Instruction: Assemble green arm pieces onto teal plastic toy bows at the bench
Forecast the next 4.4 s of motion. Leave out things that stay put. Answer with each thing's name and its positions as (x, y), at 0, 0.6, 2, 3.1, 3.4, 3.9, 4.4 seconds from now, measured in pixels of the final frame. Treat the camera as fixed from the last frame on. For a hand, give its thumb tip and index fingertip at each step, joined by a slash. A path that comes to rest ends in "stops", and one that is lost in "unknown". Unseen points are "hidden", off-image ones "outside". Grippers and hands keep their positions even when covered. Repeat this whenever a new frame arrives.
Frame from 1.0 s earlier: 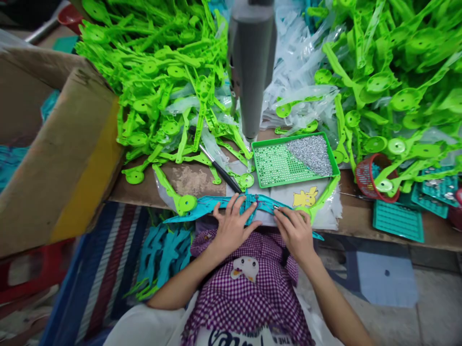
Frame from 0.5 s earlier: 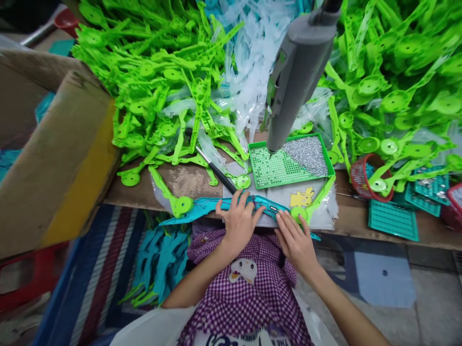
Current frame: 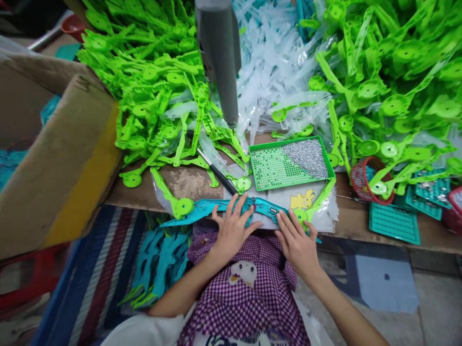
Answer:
right hand: (277, 232)/(276, 214) (265, 222)/(264, 213) (264, 206)/(262, 205) (265, 205)/(262, 205) (265, 202)/(265, 200) (283, 220)/(278, 211) (263, 223)/(256, 210)

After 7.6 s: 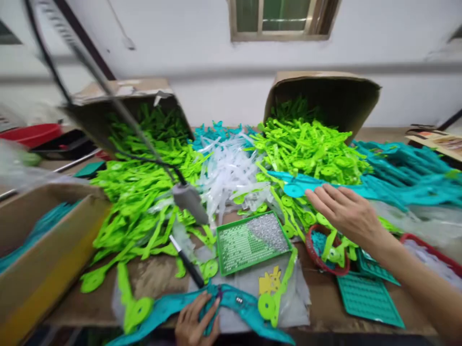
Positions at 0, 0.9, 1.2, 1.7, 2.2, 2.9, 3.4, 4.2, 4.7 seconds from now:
teal bow cover half: (375, 192) (248, 260) (252, 264) (189, 288) (209, 306) (203, 307) (212, 300) (214, 301) (208, 304)
left hand: (213, 312)/(221, 304) (213, 329)/(217, 308) (215, 331)/(218, 307) (219, 333)/(219, 309) (221, 333)/(222, 322) (219, 329)/(219, 322) (220, 327)/(219, 320) (220, 328)/(219, 319) (220, 329)/(219, 316)
right hand: (324, 205)/(304, 199) (230, 270)/(228, 246) (238, 278)/(230, 258) (181, 301)/(170, 278) (186, 313)/(180, 297) (252, 328)/(247, 294) (272, 333)/(265, 307) (236, 340)/(238, 313) outside/(211, 322)

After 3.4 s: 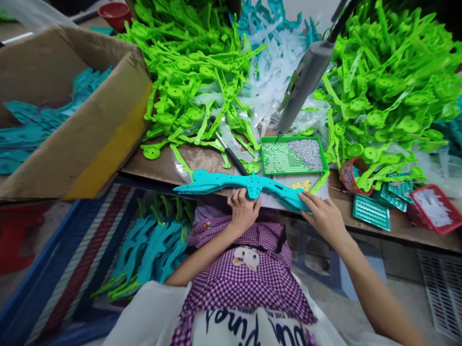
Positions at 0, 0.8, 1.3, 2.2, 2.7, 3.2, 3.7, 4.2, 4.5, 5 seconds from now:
left hand: (260, 201)/(257, 198) (260, 201)/(256, 198) (260, 202)/(257, 196) (183, 174)/(172, 169) (188, 176)/(180, 169) (159, 146)/(172, 137) (170, 145)/(176, 140) (224, 195)/(226, 175) (224, 194)/(226, 178) (239, 189)/(241, 179)
right hand: (303, 209)/(300, 195) (274, 208)/(276, 195) (271, 206)/(265, 191) (219, 201)/(211, 184) (220, 200)/(209, 186) (227, 198)/(210, 186) (228, 197)/(210, 187) (231, 136)/(222, 118) (252, 185)/(245, 173) (259, 198)/(251, 185)

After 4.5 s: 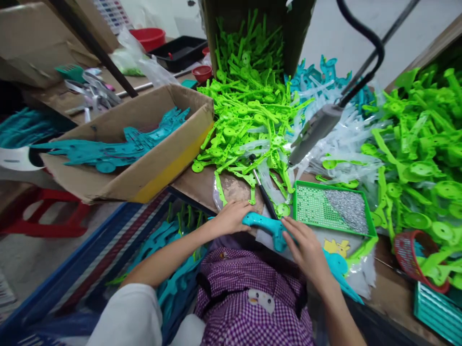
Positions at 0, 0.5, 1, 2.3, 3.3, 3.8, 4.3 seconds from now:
gray electric screwdriver: (315, 133) (315, 133) (315, 133) (360, 174) (384, 180) (324, 198) (304, 201)
left hand: (251, 231)/(255, 214) (266, 230)/(270, 218) (265, 228)/(267, 219) (268, 228)/(272, 217) (268, 225)/(272, 217) stops
right hand: (283, 235)/(278, 219) (286, 248)/(280, 231) (285, 246)/(278, 228) (340, 174)/(330, 171) (367, 182)/(347, 177) (308, 206)/(294, 197) (280, 212)/(279, 210)

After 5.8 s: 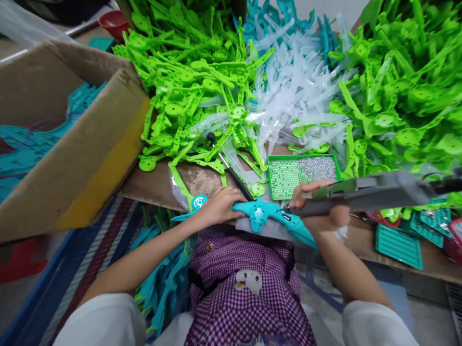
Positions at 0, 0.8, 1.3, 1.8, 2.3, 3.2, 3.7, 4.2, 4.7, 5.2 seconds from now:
teal bow half with green arms: hidden hidden hidden hidden hidden (258, 250) (262, 248) (266, 245) hidden hidden
teal bow cover half: (258, 213) (255, 214) (256, 217) (255, 218) (256, 225) (263, 242) (263, 238) (268, 235) (265, 227) (262, 226)
gray electric screwdriver: (357, 195) (298, 240) (306, 183) (269, 175) stops
left hand: (245, 215)/(246, 204) (244, 217)/(247, 203) (246, 221)/(250, 204) (177, 202)/(175, 200) (190, 215)/(193, 210) (200, 207)/(205, 213) (200, 208)/(201, 213) unknown
right hand: (343, 206)/(306, 187) (275, 249)/(266, 227) (291, 161)/(287, 163) (212, 225)/(202, 207) (216, 235)/(201, 217) (194, 271)/(199, 241) (188, 271)/(195, 235) (217, 253)/(203, 237) (230, 243)/(215, 233) (273, 192)/(291, 169)

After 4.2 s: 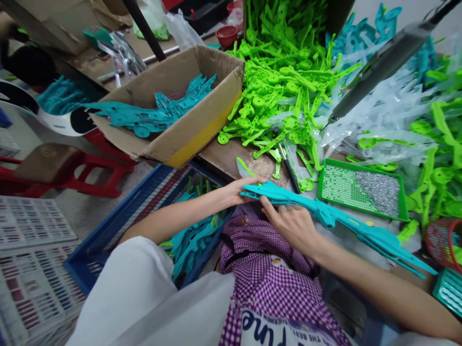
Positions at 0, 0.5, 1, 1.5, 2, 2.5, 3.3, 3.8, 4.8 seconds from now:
teal bow cover half: (325, 213) (320, 208) (313, 209) (313, 205) (312, 204) (314, 204) (314, 205) (316, 204) (317, 215)
gray electric screwdriver: (379, 69) (379, 69) (379, 69) (379, 69) (379, 69) (425, 91) (400, 138) (423, 138) (349, 165)
right hand: (271, 214)/(263, 198) (281, 212)/(273, 198) (354, 170)/(383, 152) (272, 205)/(266, 192) (365, 130)/(407, 103) (370, 117)/(371, 117) (377, 144)/(363, 148) (401, 145)/(383, 146) (422, 157)/(372, 154)

